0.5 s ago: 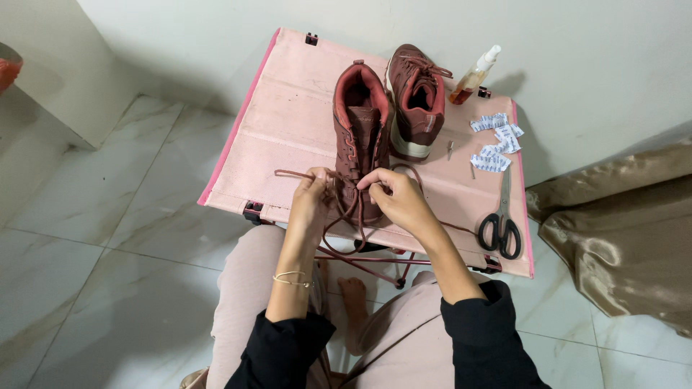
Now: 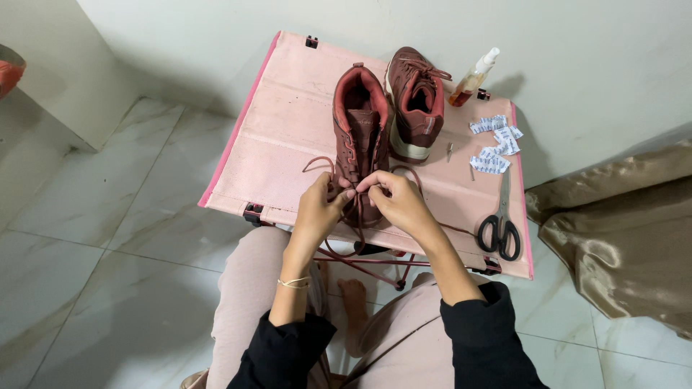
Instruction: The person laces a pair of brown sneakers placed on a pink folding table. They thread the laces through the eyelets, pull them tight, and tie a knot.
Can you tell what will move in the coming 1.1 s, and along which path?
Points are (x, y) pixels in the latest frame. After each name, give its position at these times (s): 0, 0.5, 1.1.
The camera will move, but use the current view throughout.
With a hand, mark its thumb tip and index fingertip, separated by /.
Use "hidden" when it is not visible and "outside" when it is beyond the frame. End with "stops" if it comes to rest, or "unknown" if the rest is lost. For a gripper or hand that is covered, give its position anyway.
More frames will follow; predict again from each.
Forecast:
left hand: (357, 192)/(348, 185) (324, 171)/(329, 173) (355, 192)/(343, 193)

